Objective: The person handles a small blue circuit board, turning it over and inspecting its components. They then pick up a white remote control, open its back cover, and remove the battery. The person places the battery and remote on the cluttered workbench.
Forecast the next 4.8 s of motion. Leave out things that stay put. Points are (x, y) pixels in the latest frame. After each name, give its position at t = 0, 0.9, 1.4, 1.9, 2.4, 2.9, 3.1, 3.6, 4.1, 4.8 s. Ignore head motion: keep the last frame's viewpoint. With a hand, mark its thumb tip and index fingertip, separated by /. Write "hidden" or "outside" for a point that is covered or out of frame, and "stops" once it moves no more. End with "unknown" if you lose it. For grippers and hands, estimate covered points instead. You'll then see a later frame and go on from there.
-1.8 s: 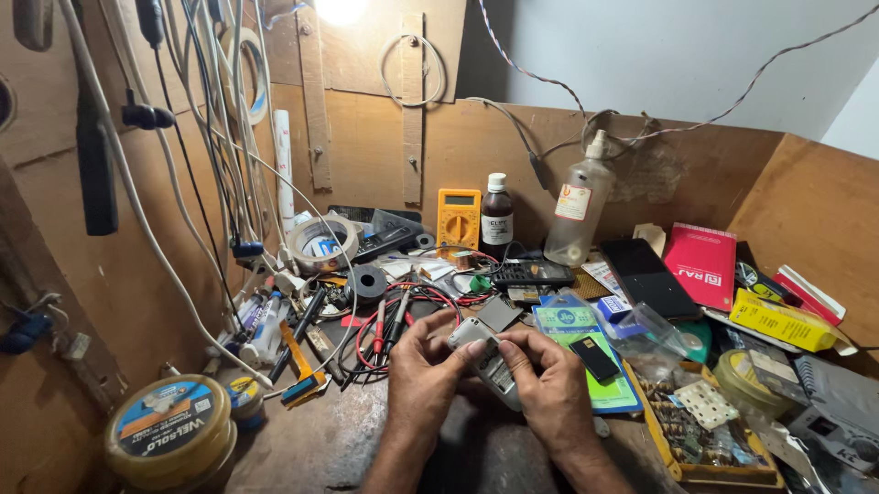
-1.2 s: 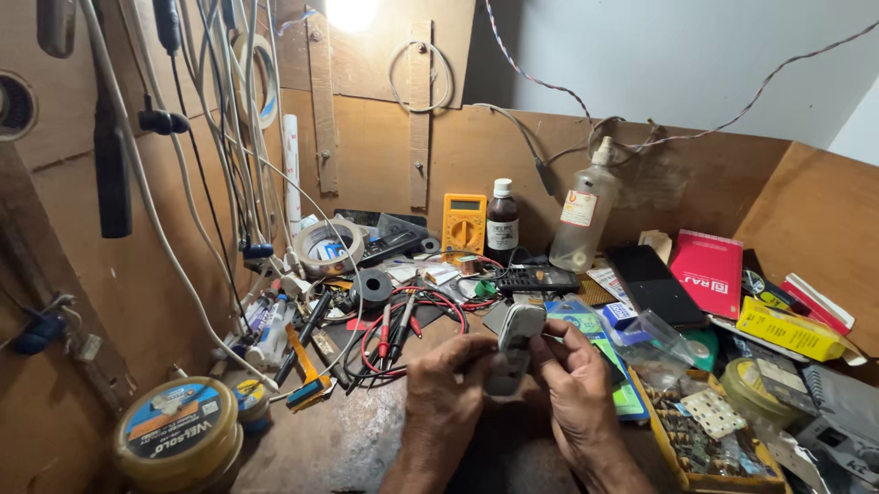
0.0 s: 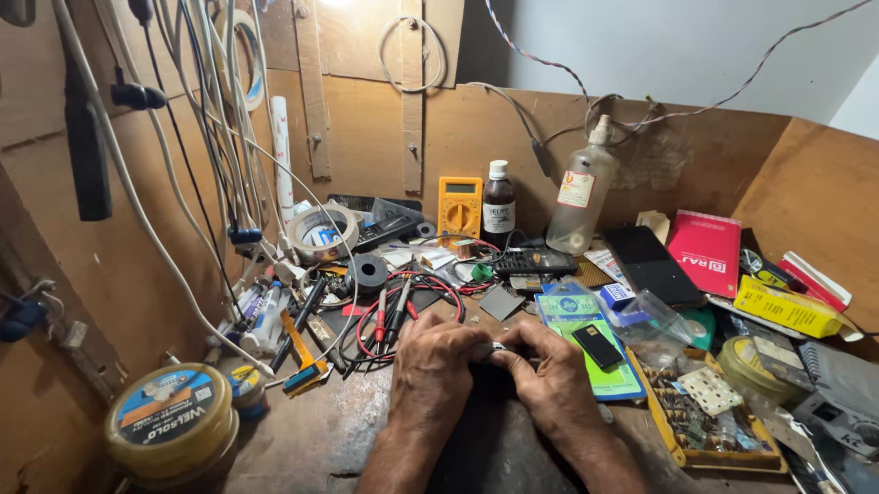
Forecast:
white handset with open battery compartment: (492, 351) (490, 340) (488, 346) (498, 332) (487, 336) (446, 300) (420, 317) (386, 345) (394, 348) (467, 364)
left hand: (478, 343)/(485, 343) (458, 339)/(465, 319) (467, 343)/(474, 328) (468, 336)/(462, 301) (464, 331)/(459, 320) (430, 310)/(421, 305) (420, 310)/(419, 296) (362, 311)/(354, 304) (371, 316)/(361, 308) (463, 326)/(464, 318)
right hand: (495, 357)/(502, 347) (509, 339)/(508, 322) (504, 344)/(502, 330) (522, 329)/(517, 318) (504, 343)/(507, 321) (540, 314)/(535, 313) (530, 322)/(529, 321) (470, 357)/(477, 352) (469, 328)/(473, 326) (504, 316)/(501, 323)

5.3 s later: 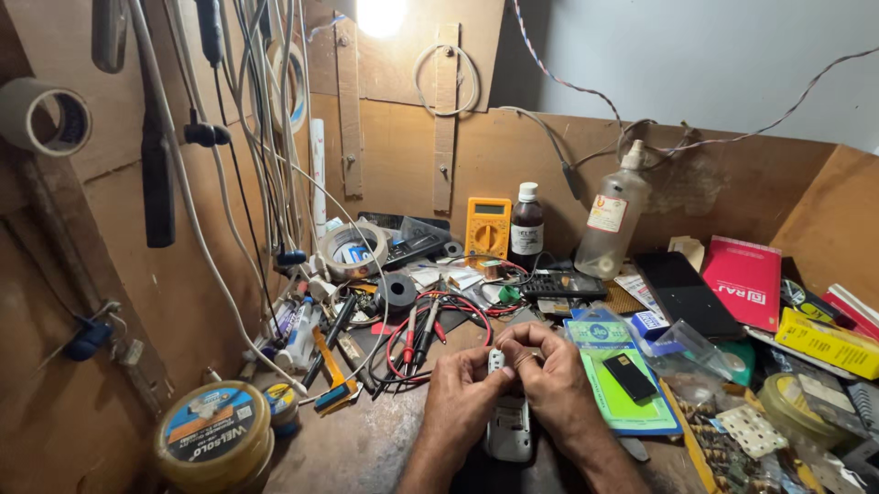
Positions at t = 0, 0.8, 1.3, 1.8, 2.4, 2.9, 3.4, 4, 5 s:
white handset with open battery compartment: (507, 409) (512, 415) (510, 411) (506, 408) (473, 383) (420, 399) (430, 407) (426, 400) (434, 401)
left hand: (510, 372)/(517, 363) (513, 379)/(520, 369) (513, 373)/(516, 368) (511, 373)/(515, 364) (471, 348)/(476, 336) (418, 360)/(426, 352) (436, 366)/(436, 358) (430, 368)/(423, 350) (440, 378)/(432, 364)
right hand: (505, 345)/(499, 350) (500, 354)/(500, 359) (505, 346)/(499, 348) (518, 330)/(511, 335) (513, 357)/(517, 360) (503, 363)/(511, 368) (526, 361)/(521, 347) (512, 393)/(504, 385) (500, 412)/(494, 400)

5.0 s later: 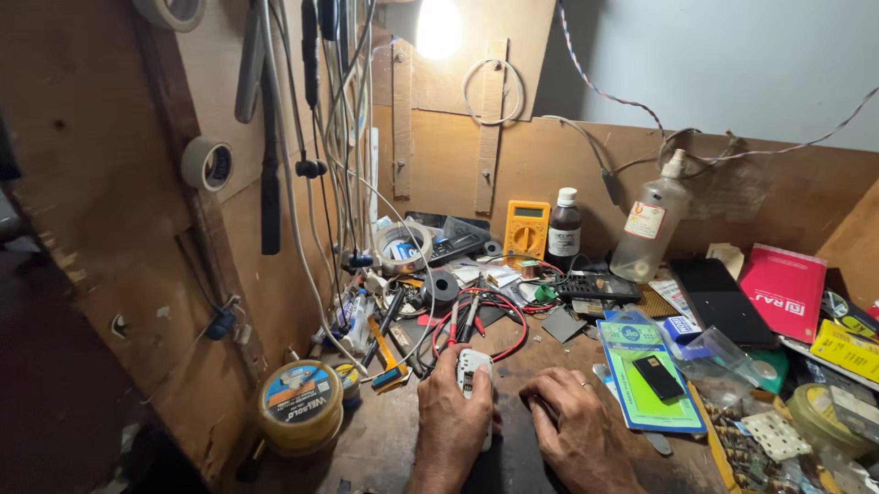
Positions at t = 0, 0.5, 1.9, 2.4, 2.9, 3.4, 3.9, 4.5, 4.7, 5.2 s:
white handset with open battery compartment: (475, 391) (512, 385) (548, 403) (548, 403) (548, 403) (551, 394) stops
small yellow screwdriver: (254, 457) (254, 457) hidden hidden hidden (600, 336) (587, 343) (578, 343) stops
round yellow Welsolo tub: (301, 405) (301, 405) (310, 401) (313, 385) (316, 393) stops
left hand: (481, 370)/(473, 357) (511, 384)/(501, 359) (288, 474)/(268, 441) outside/(262, 471) (484, 419)/(457, 371) (568, 407)/(519, 366) (567, 413)/(535, 377) (568, 415)/(533, 370) (562, 408)/(533, 371) (570, 411)/(534, 373)
right hand: (536, 405)/(530, 394) (562, 382)/(557, 365) (322, 464)/(287, 386) (319, 450)/(293, 370) (484, 433)/(479, 417) (589, 338)/(584, 330) (576, 345)/(612, 307) (568, 350)/(593, 311) (565, 349)/(591, 310) (554, 342)/(575, 330)

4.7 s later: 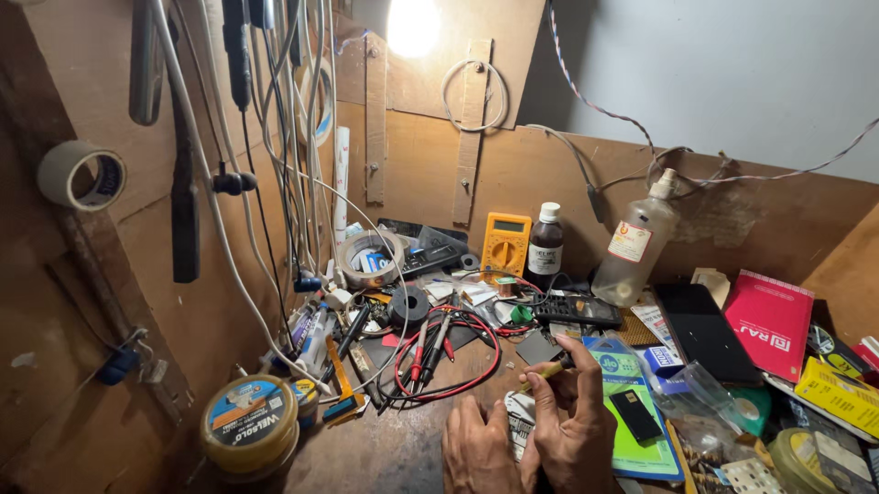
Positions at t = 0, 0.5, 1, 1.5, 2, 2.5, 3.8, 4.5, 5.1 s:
white handset with open battery compartment: (519, 424) (520, 426) (520, 429) (518, 425) (519, 429) (520, 435) (517, 433) (516, 433) (496, 407)
small yellow screwdriver: (545, 370) (540, 370) (528, 363) (525, 358) (529, 356) (528, 365) (528, 361) (547, 365) (531, 404)
left hand: (527, 439)/(499, 398) (535, 445)/(500, 401) (536, 443)/(500, 401) (535, 441)/(501, 405) (533, 443)/(504, 416) (538, 446)/(504, 421) (532, 448)/(499, 422) (533, 447)/(497, 416) (510, 424)/(494, 405)
right hand: (531, 380)/(560, 339) (519, 372)/(543, 360) (512, 368)/(527, 347) (510, 365)/(526, 342) (513, 363)/(531, 336) (511, 373)/(532, 345) (516, 369)/(532, 346) (524, 360)/(546, 357) (532, 432)/(543, 404)

